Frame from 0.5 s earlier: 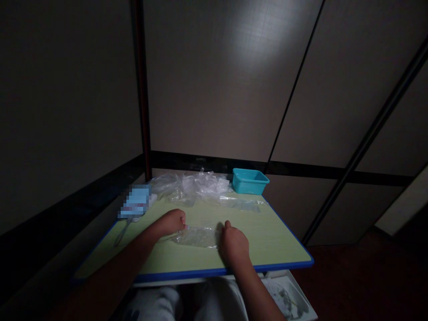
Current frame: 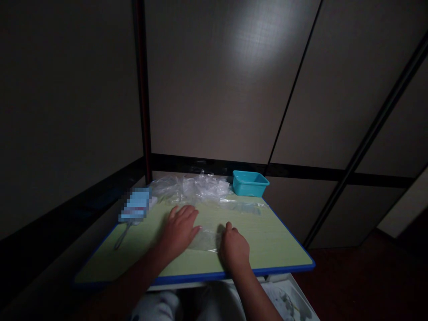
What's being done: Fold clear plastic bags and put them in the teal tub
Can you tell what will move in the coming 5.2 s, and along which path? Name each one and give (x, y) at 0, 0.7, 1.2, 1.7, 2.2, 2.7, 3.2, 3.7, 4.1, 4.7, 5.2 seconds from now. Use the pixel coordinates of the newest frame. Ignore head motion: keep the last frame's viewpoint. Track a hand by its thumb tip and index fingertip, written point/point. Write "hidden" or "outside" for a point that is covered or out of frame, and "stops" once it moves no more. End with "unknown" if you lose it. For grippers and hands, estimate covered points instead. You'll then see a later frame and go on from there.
clear plastic bag: (203, 240) (193, 238) (199, 241) stops
left hand: (198, 229)/(201, 216) (216, 268)/(219, 242) (209, 272)/(210, 238) (210, 283)/(211, 239) (215, 263)/(216, 231) (168, 255)/(173, 251) (168, 258)/(169, 261) (163, 252)/(162, 255) (198, 275)/(197, 238) (225, 254)/(220, 230) (222, 256)/(213, 234)
right hand: (231, 236)/(228, 231) (223, 234)/(222, 219) (211, 239)/(213, 222) (211, 241)/(211, 224) (215, 237)/(212, 222) (219, 238)/(216, 223) (194, 238)/(196, 219) (185, 246)/(194, 220) (191, 243)/(194, 221) (220, 232)/(223, 216) (219, 230)/(222, 216)

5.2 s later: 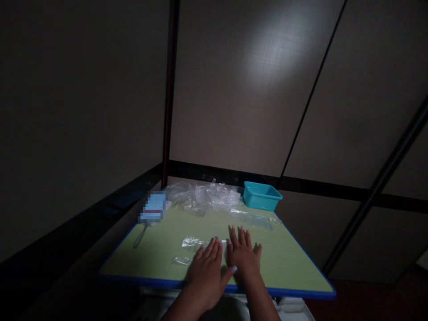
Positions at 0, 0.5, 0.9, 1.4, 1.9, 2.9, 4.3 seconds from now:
left hand: (234, 268)/(224, 244) (198, 261)/(193, 240) (233, 265)/(223, 240) (208, 264)/(204, 240) (198, 263)/(196, 240) (194, 260)/(194, 235) (208, 208)/(212, 202)
right hand: (230, 242)/(233, 227) (229, 241)/(234, 227) (233, 241)/(238, 226) (231, 241)/(237, 226) (211, 241)/(214, 222) (231, 240)/(233, 226) (230, 210)/(228, 213)

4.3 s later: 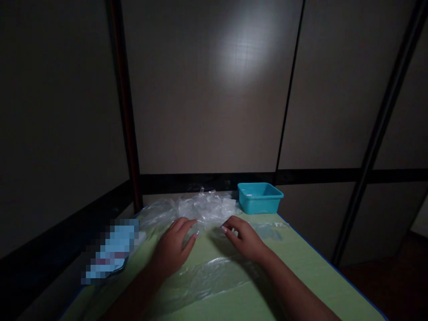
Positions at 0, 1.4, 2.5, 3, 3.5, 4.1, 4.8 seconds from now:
clear plastic bag: (211, 280) (211, 280) (207, 283) (206, 283) (207, 282) (202, 282) (204, 276)
left hand: (195, 234)/(199, 223) (194, 239)/(186, 248) (209, 273)/(205, 262) (208, 273)/(204, 264) (208, 267)/(204, 267) (187, 225)/(189, 233) (190, 241)/(187, 242)
right hand: (224, 229)/(223, 233) (225, 245)/(230, 249) (216, 264)/(214, 258) (218, 261)/(215, 261) (216, 262)/(214, 262) (205, 269)/(199, 241) (205, 279)/(198, 245)

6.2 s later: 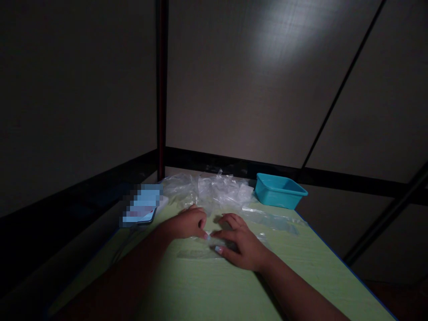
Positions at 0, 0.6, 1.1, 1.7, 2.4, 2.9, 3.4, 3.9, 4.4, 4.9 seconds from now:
left hand: (206, 237)/(203, 229) (206, 235)/(201, 230) (198, 232)/(200, 227) (194, 235)/(198, 232) (188, 232)/(196, 235) (189, 229)/(197, 234) (205, 217)/(207, 205) (206, 233)/(208, 205) (203, 238)/(206, 205) (208, 224)/(204, 202)
right hand: (219, 254)/(213, 237) (219, 254)/(212, 237) (219, 255)/(213, 236) (218, 254)/(212, 235) (218, 255)/(212, 231) (217, 255)/(209, 233) (216, 255)/(208, 233) (217, 256)/(208, 233) (215, 256)/(209, 227) (215, 256)/(207, 229)

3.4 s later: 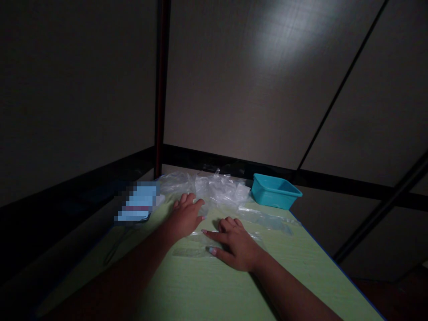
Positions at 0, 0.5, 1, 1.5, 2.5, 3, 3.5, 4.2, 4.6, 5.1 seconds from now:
left hand: (201, 216)/(204, 204) (203, 232)/(205, 204) (199, 237)/(203, 204) (205, 223)/(201, 201) (198, 236)/(200, 201) (207, 216)/(206, 194) (204, 233)/(202, 201) (198, 233)/(199, 198) (195, 235)/(198, 203) (194, 234)/(198, 206)

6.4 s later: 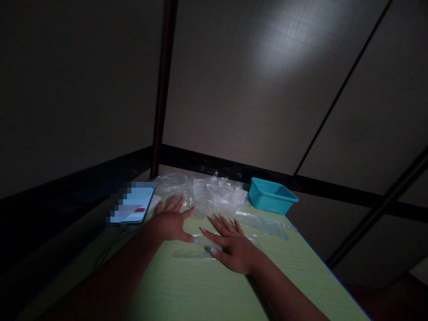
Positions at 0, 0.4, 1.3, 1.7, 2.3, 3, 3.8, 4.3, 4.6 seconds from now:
clear plastic bag: (209, 246) (214, 247) (226, 243) (228, 243) (230, 243) (232, 238) stops
left hand: (193, 242)/(195, 205) (222, 234)/(221, 209) (218, 242)/(218, 216) (219, 271)/(229, 236) (220, 274)/(231, 239) (224, 277)/(235, 242) (223, 270)/(233, 242) (223, 275)/(233, 242) (223, 275)/(233, 244)
right hand: (212, 253)/(205, 230) (211, 254)/(205, 233) (251, 224)/(249, 225) (253, 238)/(256, 235) (256, 238)/(257, 238) (259, 230)/(261, 231) (258, 227)/(261, 232) (257, 225)/(260, 229) (257, 221)/(261, 225)

